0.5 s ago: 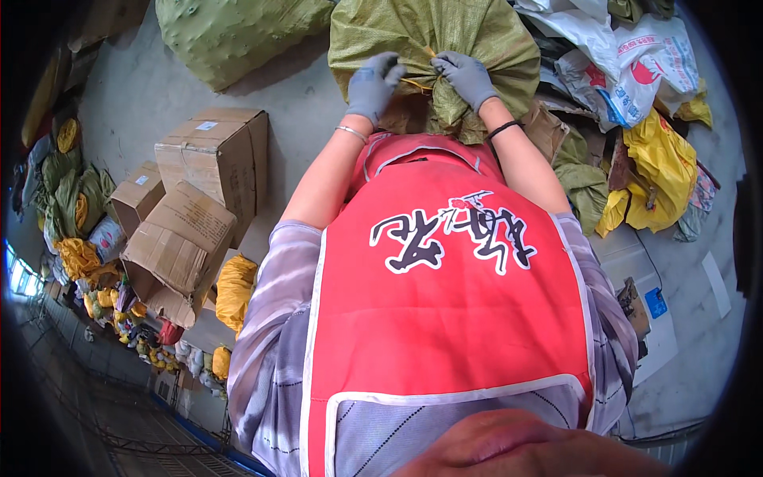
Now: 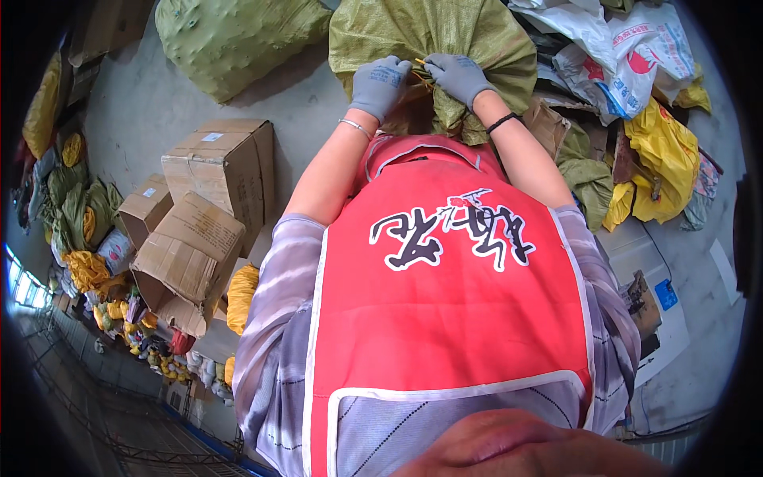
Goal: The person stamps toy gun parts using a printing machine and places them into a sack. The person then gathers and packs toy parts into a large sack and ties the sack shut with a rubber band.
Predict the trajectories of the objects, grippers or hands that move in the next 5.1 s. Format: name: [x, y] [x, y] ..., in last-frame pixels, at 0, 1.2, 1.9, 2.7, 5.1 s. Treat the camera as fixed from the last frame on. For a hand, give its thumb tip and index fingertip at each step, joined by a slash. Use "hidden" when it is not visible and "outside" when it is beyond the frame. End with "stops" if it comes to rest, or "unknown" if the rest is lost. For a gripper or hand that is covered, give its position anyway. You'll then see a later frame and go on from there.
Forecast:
yellow rubber band: [420, 64] [433, 55] [437, 24] hidden [409, 56]
left hand: [405, 75]/[405, 72] [428, 53]/[435, 49] [405, 33]/[406, 32] [429, 11]/[433, 9] [398, 57]/[389, 52]
right hand: [425, 64]/[427, 62] [442, 53]/[438, 42] [473, 26]/[462, 26] [424, 49]/[424, 41] [476, 63]/[480, 58]

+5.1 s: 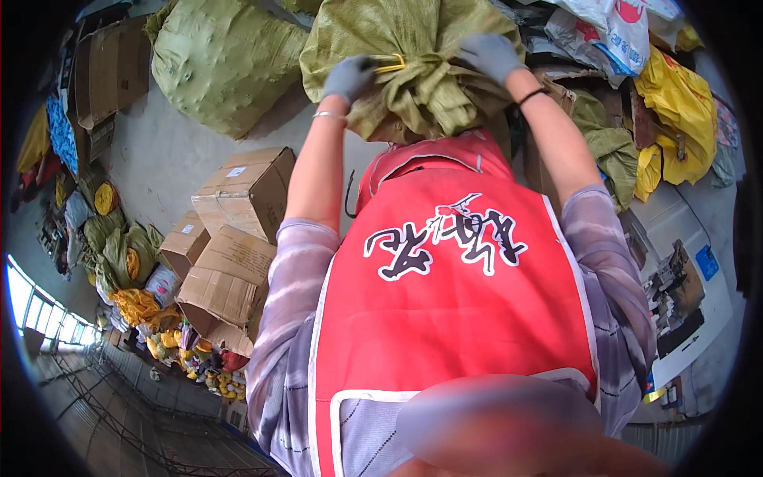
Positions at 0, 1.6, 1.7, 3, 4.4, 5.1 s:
full olive-green woven sack with gathered neck: [414, 66] [423, 35] [427, 37] [403, 59] [309, 62] [385, 73]
left hand: [380, 68]/[371, 65] [395, 62]/[399, 49] [392, 65]/[395, 54] [320, 81]/[338, 76] [237, 78]/[239, 64] [350, 63]/[359, 49]
right hand: [455, 56]/[460, 50] [427, 233]/[425, 229] [425, 236]/[423, 232] outside [304, 80]/[313, 80] [433, 148]/[450, 135]

